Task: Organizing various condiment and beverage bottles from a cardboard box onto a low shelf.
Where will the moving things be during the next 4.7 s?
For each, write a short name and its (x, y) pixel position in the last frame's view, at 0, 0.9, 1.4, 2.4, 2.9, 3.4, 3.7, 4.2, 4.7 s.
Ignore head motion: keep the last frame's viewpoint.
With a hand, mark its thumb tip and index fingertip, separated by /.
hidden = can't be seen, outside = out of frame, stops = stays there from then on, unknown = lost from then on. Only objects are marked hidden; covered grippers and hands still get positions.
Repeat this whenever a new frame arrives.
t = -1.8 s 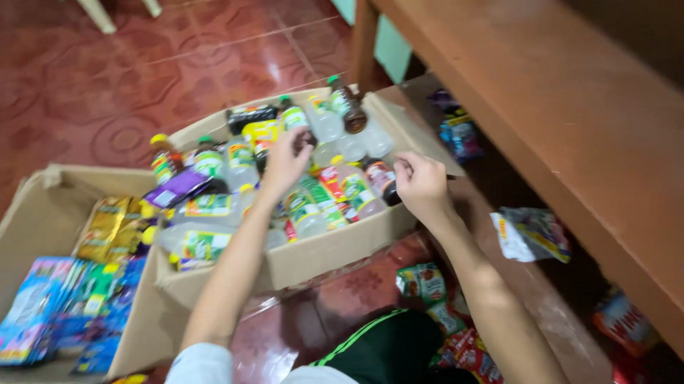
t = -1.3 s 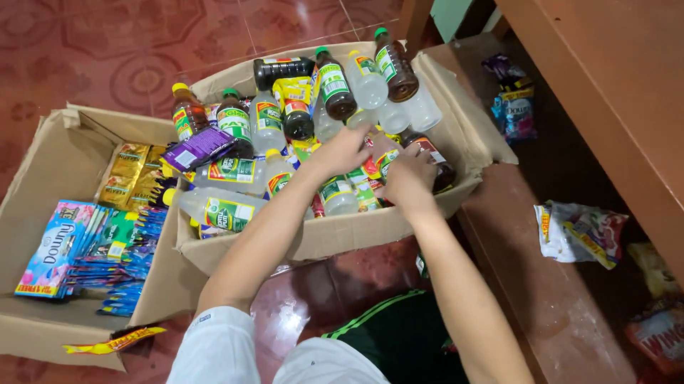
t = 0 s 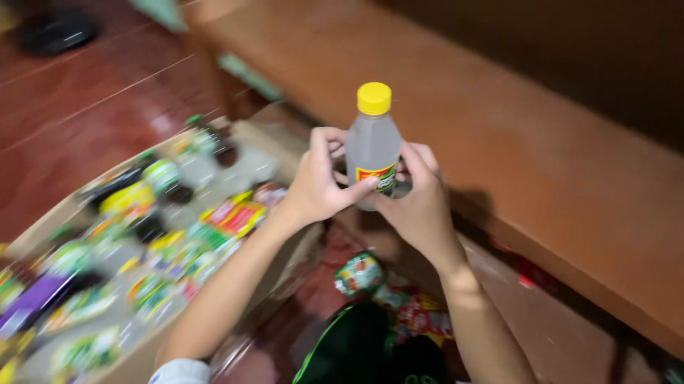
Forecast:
clear vinegar bottle with yellow cap: (373, 149) outside outside outside outside outside outside outside outside
left hand: (376, 182)/(347, 136) outside outside outside outside outside (681, 206)/outside outside outside
right hand: (359, 192)/(388, 141) outside outside outside outside outside outside outside outside

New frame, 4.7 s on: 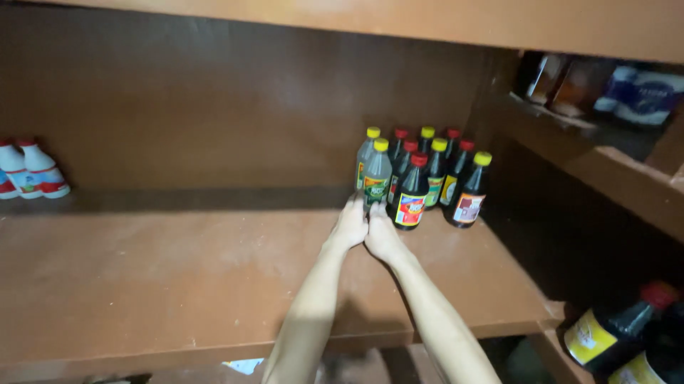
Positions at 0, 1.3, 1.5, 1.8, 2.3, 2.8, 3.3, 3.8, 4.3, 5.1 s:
clear vinegar bottle with yellow cap: hidden outside outside outside outside outside outside outside (337, 276) (385, 203)
left hand: (365, 216)/(362, 188) outside outside outside outside outside outside outside (347, 318)/(306, 252) (386, 231)/(376, 200)
right hand: (368, 220)/(371, 203) outside outside outside outside outside outside outside (354, 318)/(353, 261) (417, 216)/(430, 201)

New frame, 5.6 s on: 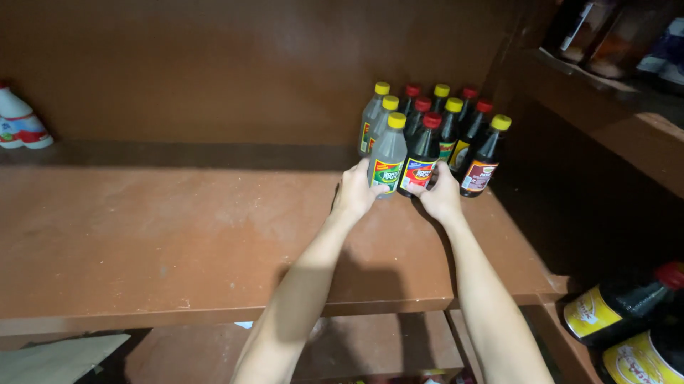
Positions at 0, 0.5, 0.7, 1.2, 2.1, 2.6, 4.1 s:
left hand: (387, 190)/(375, 160) (387, 191)/(375, 157) (385, 193)/(372, 152) (305, 219)/(295, 175) outside outside outside
right hand: (407, 186)/(425, 167) (409, 186)/(427, 165) (409, 188)/(429, 165) (352, 204)/(372, 177) outside outside outside

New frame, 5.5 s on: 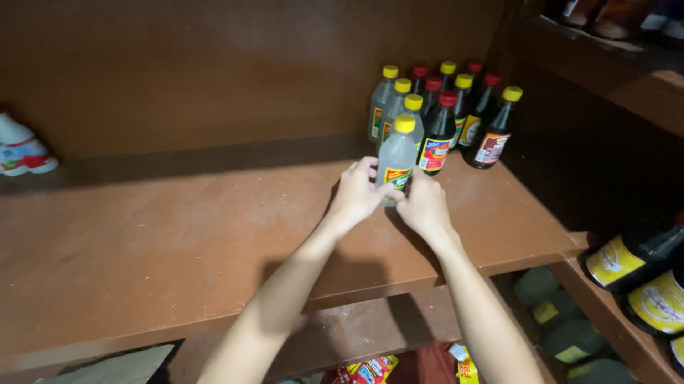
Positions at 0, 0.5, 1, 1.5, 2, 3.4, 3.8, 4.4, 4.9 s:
clear vinegar bottle with yellow cap: (397, 162) (406, 160) (402, 162) (403, 161) (406, 157) (414, 153) (417, 148) hidden hidden
left hand: (389, 187)/(379, 165) (396, 185)/(386, 158) (395, 191)/(384, 160) (387, 195)/(385, 168) (388, 196)/(390, 169) (377, 123)/(381, 125) (376, 125)/(385, 131) (124, 341)/(151, 317) outside
right hand: (383, 190)/(403, 176) (403, 188)/(423, 168) (394, 204)/(407, 159) (396, 202)/(406, 159) (400, 199)/(405, 160) (405, 197)/(414, 158) (404, 190)/(416, 150) (323, 242)/(340, 218) outside

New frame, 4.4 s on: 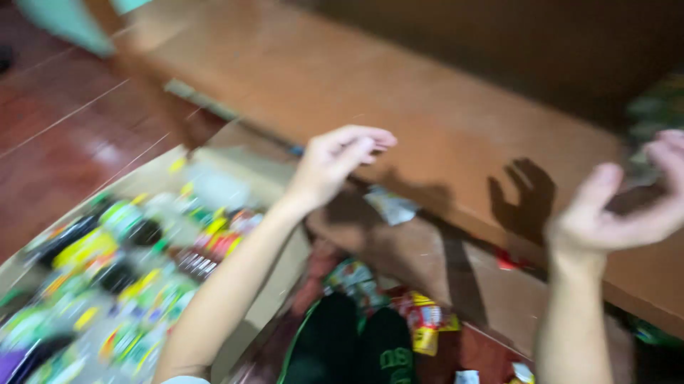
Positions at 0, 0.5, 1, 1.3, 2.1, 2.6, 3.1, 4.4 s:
clear vinegar bottle with yellow cap: (214, 183) (214, 183) (201, 192) (196, 198) (279, 188) (538, 193) (676, 215) outside
left hand: (364, 144)/(381, 140) (179, 207)/(168, 199) (185, 222)/(184, 208) (160, 210)/(173, 207) (273, 205)/(241, 142) (582, 242)/(577, 158) outside (629, 232)/(670, 185)
right hand: (601, 166)/(648, 153) (196, 203)/(197, 187) (188, 217)/(185, 181) (169, 217)/(185, 190) (248, 237)/(259, 175) (526, 228)/(579, 202) (656, 245)/outside (664, 237)/outside

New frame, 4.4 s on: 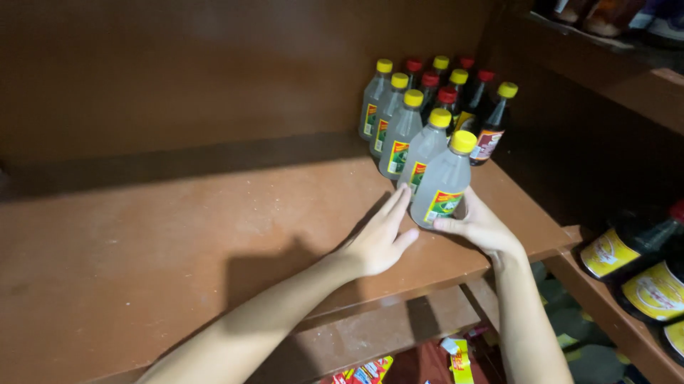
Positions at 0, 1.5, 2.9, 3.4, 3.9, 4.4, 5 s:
clear vinegar bottle with yellow cap: (401, 137) (401, 137) (408, 120) (412, 126) (446, 177) hidden hidden
clear vinegar bottle with yellow cap: (423, 153) (423, 153) (417, 136) (421, 138) (458, 189) hidden hidden
clear vinegar bottle with yellow cap: (442, 185) (440, 183) (429, 175) (431, 177) (475, 205) hidden hidden
left hand: (413, 236)/(407, 190) (357, 242)/(352, 196) (392, 149)/(390, 145) (388, 149)/(412, 145) (268, 226)/(265, 195) outside outside
right hand: (431, 224)/(438, 175) (436, 231)/(446, 174) (429, 220)/(415, 167) (431, 223)/(415, 170) (503, 221)/(515, 203) outside outside

